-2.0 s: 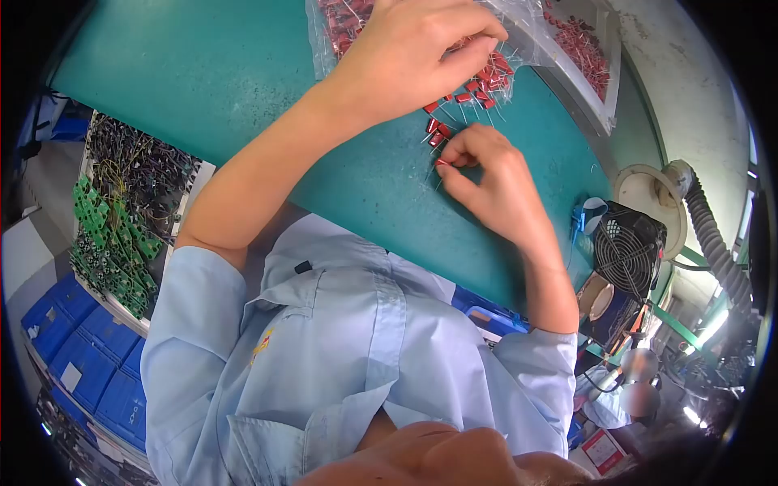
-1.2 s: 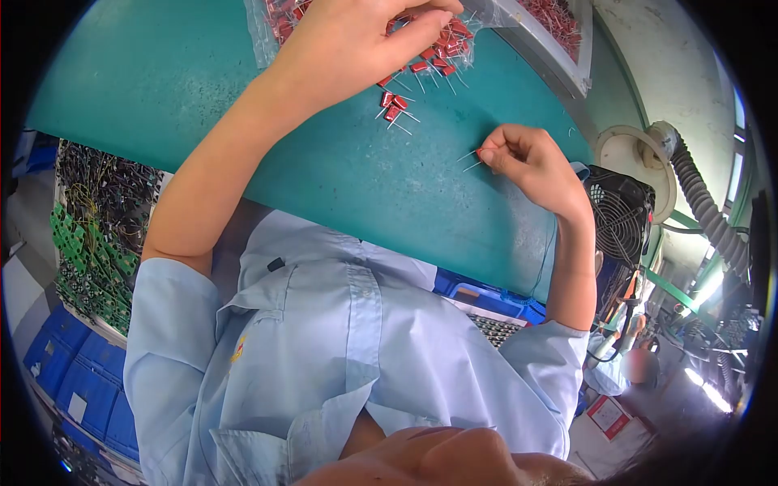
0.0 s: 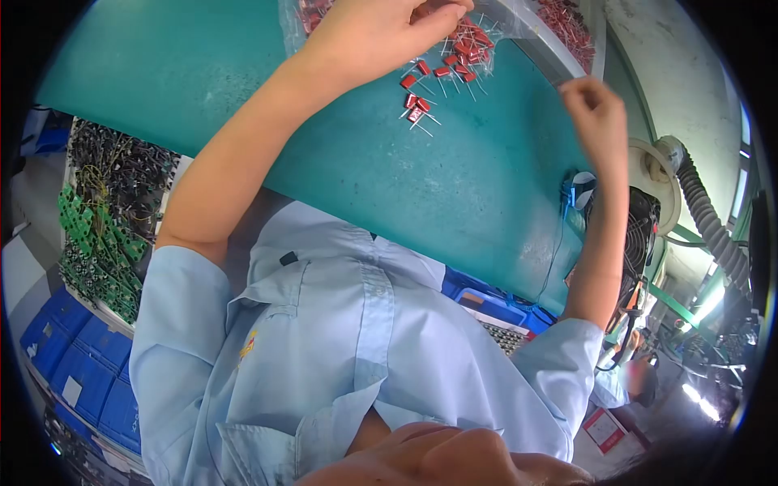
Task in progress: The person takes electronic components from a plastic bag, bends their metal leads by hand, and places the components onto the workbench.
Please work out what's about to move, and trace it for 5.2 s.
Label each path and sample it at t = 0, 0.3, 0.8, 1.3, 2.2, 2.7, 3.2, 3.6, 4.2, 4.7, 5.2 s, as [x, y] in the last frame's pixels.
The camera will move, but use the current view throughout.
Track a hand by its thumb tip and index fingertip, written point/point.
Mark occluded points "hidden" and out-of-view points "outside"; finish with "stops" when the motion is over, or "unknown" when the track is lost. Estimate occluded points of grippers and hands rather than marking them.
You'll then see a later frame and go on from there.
red capacitor: [562, 89] [575, 52] hidden hidden hidden hidden hidden hidden hidden hidden hidden
red capacitor: [468, 77] [468, 77] [469, 92] [512, 145] [485, 159] [481, 162] hidden hidden hidden hidden hidden
red capacitor: [442, 72] [442, 72] [442, 72] [442, 72] [442, 72] [442, 72] [442, 72] [442, 74] [492, 169] stops
left hand: [459, 12]/[459, 8] [453, 8]/[452, 1] [458, 14]/[459, 7] [469, 34]/[469, 26] [482, 50]/[478, 42] [475, 52]/[474, 44] [463, 20]/[461, 13] [460, 17]/[459, 10] [483, 48]/[481, 39] [480, 52]/[480, 46] [479, 53]/[475, 46]
right hand: [565, 90]/[564, 89] [578, 54]/[578, 48] [481, 95]/[486, 85] [516, 147]/[512, 142] [491, 162]/[501, 162] [489, 176]/[494, 176] [581, 57]/[586, 54] [450, 78]/[454, 66] [499, 174]/[500, 171] [496, 171]/[505, 171] [494, 178]/[501, 176]

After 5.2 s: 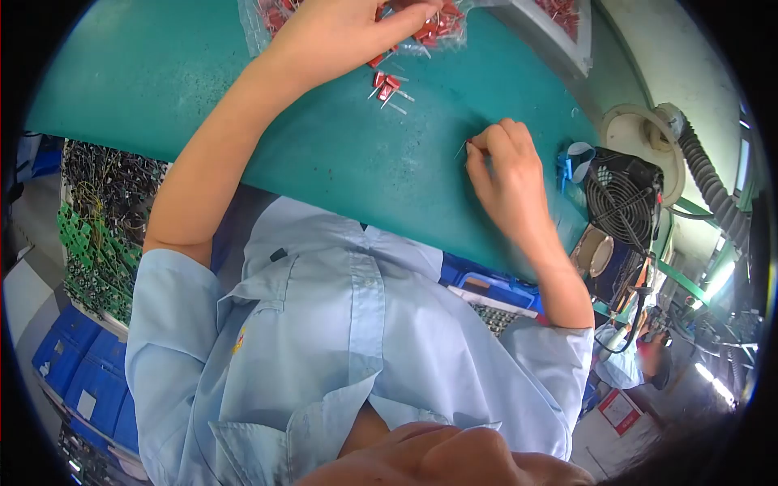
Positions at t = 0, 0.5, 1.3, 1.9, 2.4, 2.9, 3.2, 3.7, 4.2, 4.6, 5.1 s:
red capacitor: [388, 44] [388, 44] [481, 107] [477, 140] [475, 140] [474, 140] [575, 17] hidden hidden hidden hidden
red capacitor: [376, 60] [376, 60] [376, 60] [376, 60] [376, 60] [376, 60] [376, 60] [411, 84] [444, 110] [482, 144] [474, 145]
left hand: [434, 16]/[431, 11] outside outside [426, 4]/outside [433, 19]/[436, 11] [428, 14]/[430, 8] outside outside outside outside [420, 7]/[423, 0]
right hand: [477, 151]/[483, 148] [491, 21]/[494, 21] [483, 116]/[481, 104] [482, 142]/[486, 143] [479, 146]/[486, 148] [482, 145]/[487, 146] [578, 18]/[581, 18] [386, 68]/[366, 55] [453, 115]/[458, 103] [486, 147]/[488, 140] [484, 148]/[489, 149]

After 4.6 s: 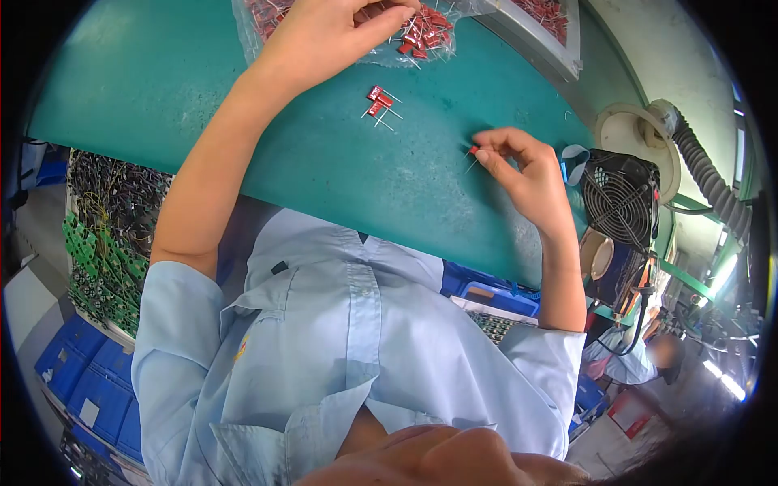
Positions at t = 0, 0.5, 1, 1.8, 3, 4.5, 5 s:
red capacitor: [374, 94] [374, 94] [374, 94] [374, 94] [441, 82] hidden hidden
right hand: [478, 153]/[480, 146] [476, 155]/[482, 156] [474, 163]/[481, 164] [557, 19]/[558, 16] [442, 79]/[446, 75] [547, 56]/[548, 59] [415, 108]/[422, 95]

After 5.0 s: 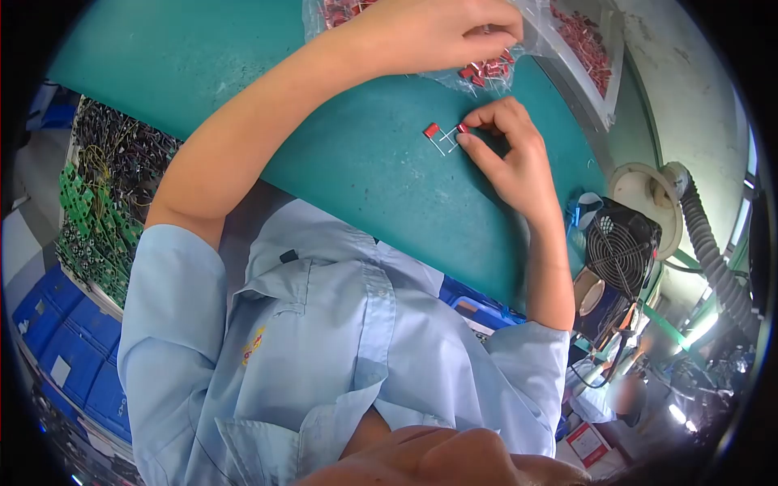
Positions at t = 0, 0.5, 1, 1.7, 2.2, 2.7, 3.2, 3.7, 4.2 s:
red capacitor: [462, 129] [513, 187] [501, 182] [489, 181] [601, 96] [690, 49] hidden hidden hidden
bunch of red capacitors: hidden hidden hidden hidden hidden hidden [636, 63] [602, 54] [578, 7]
left hand: [508, 43]/[504, 35] [511, 49]/[509, 41] [508, 52]/[506, 44] [511, 63]/[509, 56] [509, 54]/[513, 48] [504, 60]/[517, 57] [594, 56]/[608, 57] [586, 43]/[591, 45] outside
right hand: [467, 137]/[476, 126] [511, 193]/[513, 181] [503, 184]/[508, 187] [496, 190]/[505, 186] [595, 97]/[594, 103] [690, 51]/[683, 41] unknown

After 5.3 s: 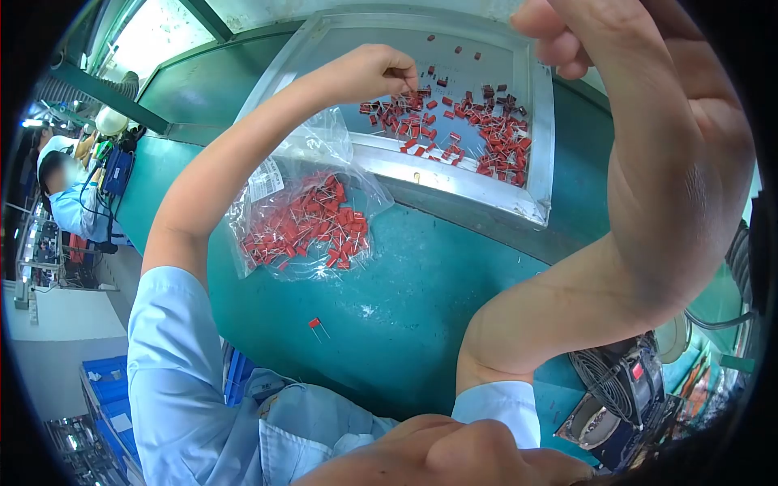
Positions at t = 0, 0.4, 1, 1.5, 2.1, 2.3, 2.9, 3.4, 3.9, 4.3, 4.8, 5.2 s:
bunch of red capacitors: [410, 103] [415, 113] [421, 78] [425, 72] [433, 83] [432, 83] [417, 16] outside [400, 44] hidden hidden hidden
left hand: [408, 88]/[411, 85] [410, 123]/[411, 113] [420, 66]/[419, 74] [419, 61]/[423, 68] [422, 73]/[425, 84] [423, 71]/[426, 83] [390, 16]/[396, 20] [366, 0]/[384, 2] [393, 30]/[398, 38] [404, 18]/[425, 25] outside/[404, 22] outside/[392, 2]

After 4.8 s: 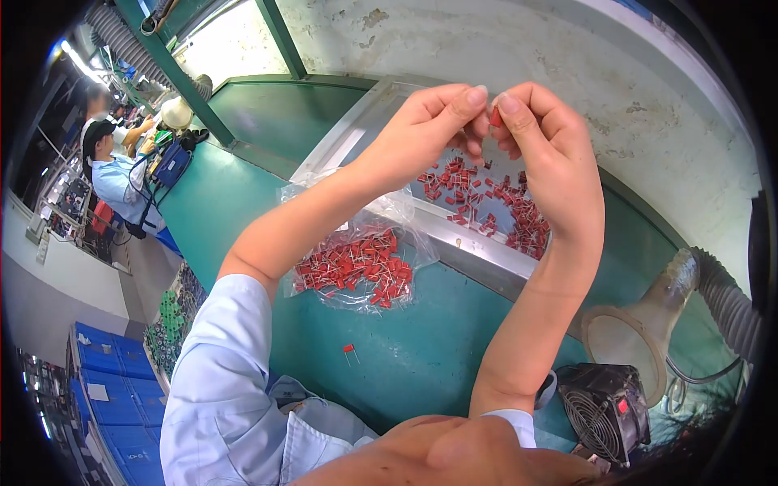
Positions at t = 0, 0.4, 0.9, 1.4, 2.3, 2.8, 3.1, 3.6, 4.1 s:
red capacitor: [496, 117] [497, 105] [495, 93] [489, 104] hidden hidden hidden hidden hidden
red capacitor: [349, 349] [349, 349] [349, 349] [349, 349] [349, 349] [346, 351] [409, 355] [416, 364] [410, 365]
left hand: [472, 89]/[480, 129] [470, 73]/[477, 117] [471, 61]/[489, 97] [444, 64]/[458, 74] [480, 207]/[483, 195] [309, 266]/[316, 257] [290, 262]/[294, 254] [298, 264]/[305, 257] [308, 267]/[316, 262]
right hand: [502, 95]/[493, 119] [505, 94]/[491, 110] [506, 87]/[489, 98] [501, 97]/[496, 105] [382, 218]/[398, 204] [348, 352]/[349, 342] [405, 359]/[409, 355] [415, 365]/[423, 365] [414, 372]/[413, 372]

